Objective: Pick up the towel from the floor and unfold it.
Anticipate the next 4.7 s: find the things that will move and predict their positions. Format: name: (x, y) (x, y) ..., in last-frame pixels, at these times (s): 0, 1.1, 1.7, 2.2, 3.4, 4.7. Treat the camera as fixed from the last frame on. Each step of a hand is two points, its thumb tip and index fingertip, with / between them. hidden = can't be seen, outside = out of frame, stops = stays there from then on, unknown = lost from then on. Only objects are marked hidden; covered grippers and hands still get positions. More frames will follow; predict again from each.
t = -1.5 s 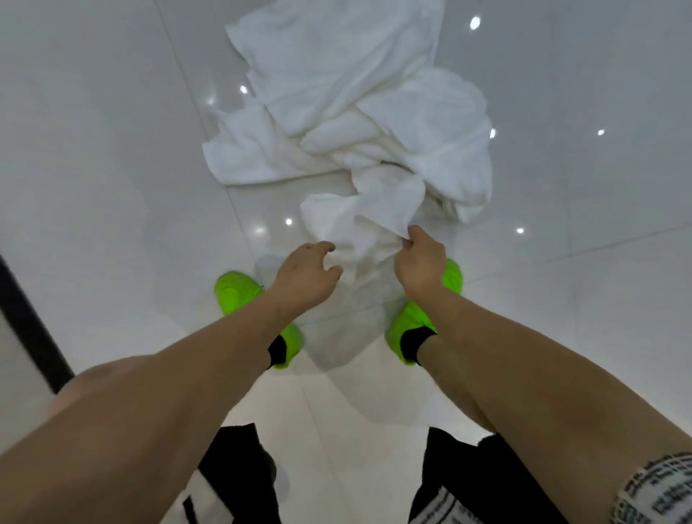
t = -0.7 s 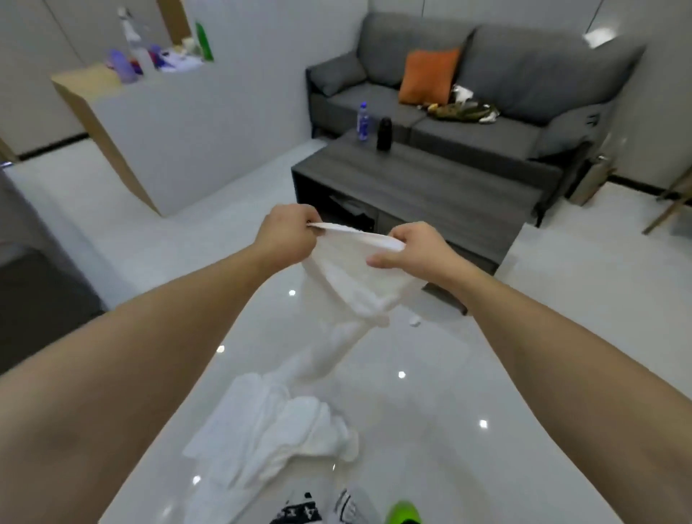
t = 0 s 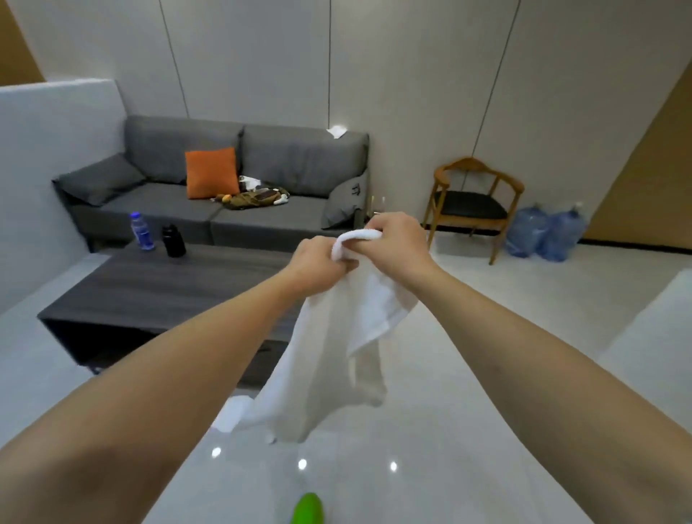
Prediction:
white towel: (330, 340) (433, 194) (396, 165) (303, 138) (225, 133) (273, 214)
left hand: (355, 260)/(355, 260) (453, 156)/(452, 158) (383, 119)/(377, 124) (254, 85)/(257, 91) (132, 80)/(130, 87) (278, 235)/(283, 237)
right hand: (347, 241)/(365, 251) (450, 136)/(451, 141) (388, 131)/(396, 138) (298, 108)/(305, 113) (182, 84)/(186, 91) (295, 207)/(296, 209)

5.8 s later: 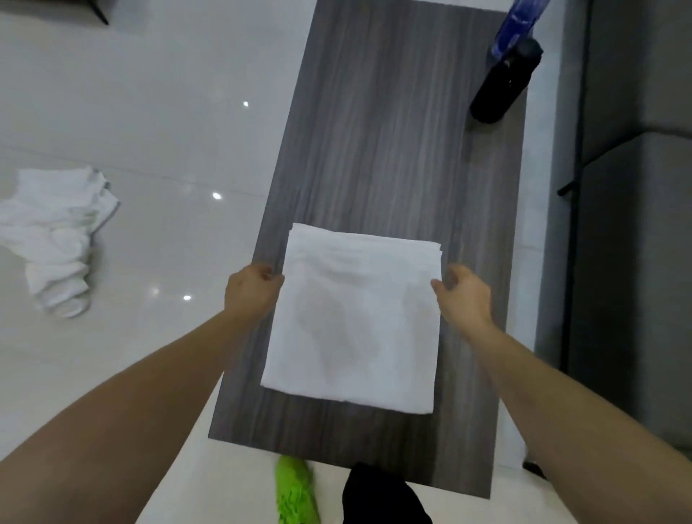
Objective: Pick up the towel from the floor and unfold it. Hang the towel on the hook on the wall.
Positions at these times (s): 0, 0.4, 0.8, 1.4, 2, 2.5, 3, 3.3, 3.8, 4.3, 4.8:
white towel: (357, 319) (359, 312) (356, 311) (329, 408) outside hidden hidden hidden hidden hidden hidden
left hand: (281, 275)/(277, 274) (304, 364)/(294, 352) (328, 441)/(324, 386) (269, 482)/(284, 466) outside unknown
right hand: (436, 280)/(448, 271) (417, 364)/(434, 351) (331, 451)/(346, 380) (338, 497)/(331, 470) outside/(1, 327) unknown

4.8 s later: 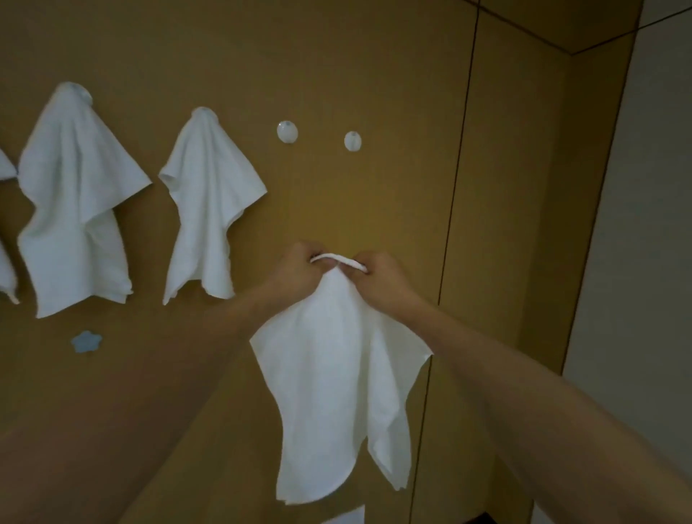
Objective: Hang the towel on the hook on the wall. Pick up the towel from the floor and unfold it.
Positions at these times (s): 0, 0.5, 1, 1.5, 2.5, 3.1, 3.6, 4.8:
white towel: (337, 373) (316, 245) (294, 211) (293, 221) (291, 215) (275, 208) hidden hidden
left hand: (332, 255)/(330, 270) (292, 167)/(289, 181) (275, 114)/(280, 114) (285, 139)/(289, 146) (271, 202)/(267, 188) (386, 262)/(391, 243) unknown
right hand: (346, 265)/(354, 283) (317, 174)/(328, 188) (302, 123)/(294, 120) (299, 133)/(287, 145) (300, 200)/(306, 195) (407, 285)/(434, 263) unknown

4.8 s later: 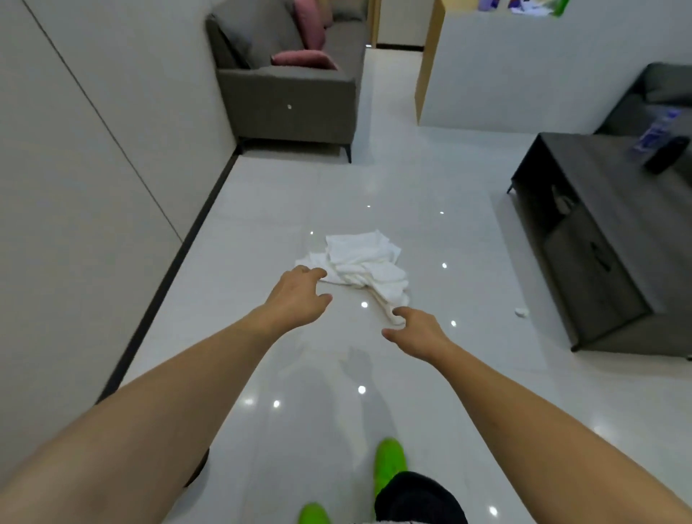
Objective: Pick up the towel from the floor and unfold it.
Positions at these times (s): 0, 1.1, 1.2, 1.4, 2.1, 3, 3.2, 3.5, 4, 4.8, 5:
white towel: (384, 279) (384, 279) (384, 279) (384, 279) (390, 265) (576, 64) (666, 57) outside outside outside outside
left hand: (328, 294)/(321, 270) (377, 222)/(374, 220) (379, 231)/(376, 230) (380, 262)/(377, 260) (382, 258)/(376, 258) (569, 58)/(563, 61) (688, 28)/(675, 33) outside outside outside outside
right hand: (384, 330)/(395, 310) (407, 250)/(413, 256) (405, 261)/(410, 266) (399, 275)/(404, 280) (399, 256)/(400, 257) (636, 33)/(627, 33) outside outside outside outside outside

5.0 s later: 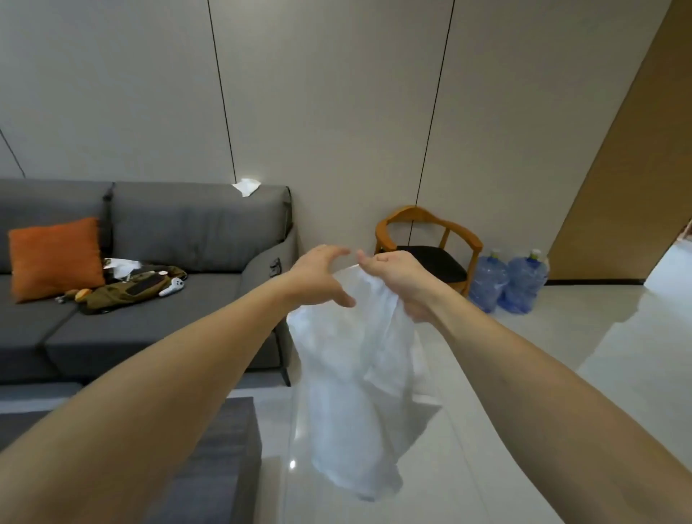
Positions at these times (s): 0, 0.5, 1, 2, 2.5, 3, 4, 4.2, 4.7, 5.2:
white towel: (357, 378) (321, 268) (249, 233) (67, 416) outside outside (95, 492) (146, 489) (104, 501) outside
left hand: (350, 303)/(349, 260) (325, 224)/(322, 217) (220, 189)/(216, 181) outside outside outside outside outside outside outside
right hand: (356, 251)/(361, 277) (351, 211)/(352, 217) (222, 182)/(224, 183) outside/(0, 327) outside outside (180, 401)/(181, 407) (192, 404)/(200, 405) (92, 422)/(98, 422) (142, 455)/(148, 452)

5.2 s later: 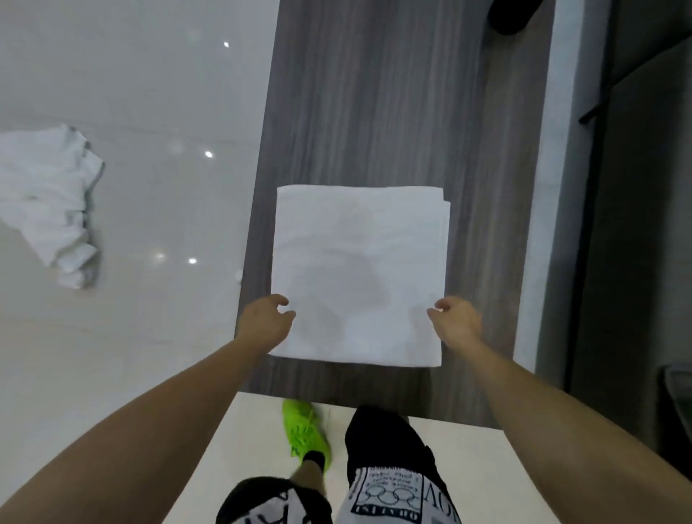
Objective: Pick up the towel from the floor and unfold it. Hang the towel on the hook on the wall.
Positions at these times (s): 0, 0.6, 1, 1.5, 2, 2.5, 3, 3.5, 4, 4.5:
white towel: (360, 276) (360, 271) (366, 285) (372, 303) (371, 317) (360, 365) (291, 364) hidden hidden hidden
left hand: (292, 309)/(284, 301) (280, 335)/(278, 342) (279, 351)/(273, 352) (284, 372)/(280, 371) (275, 379)/(270, 372) (238, 387)/(248, 364) outside unknown
right hand: (432, 307)/(439, 304) (423, 332)/(432, 334) (436, 364)/(438, 356) (431, 380)/(438, 386) (438, 417)/(442, 406) (461, 475)/(454, 428) (650, 335)/(664, 312) unknown

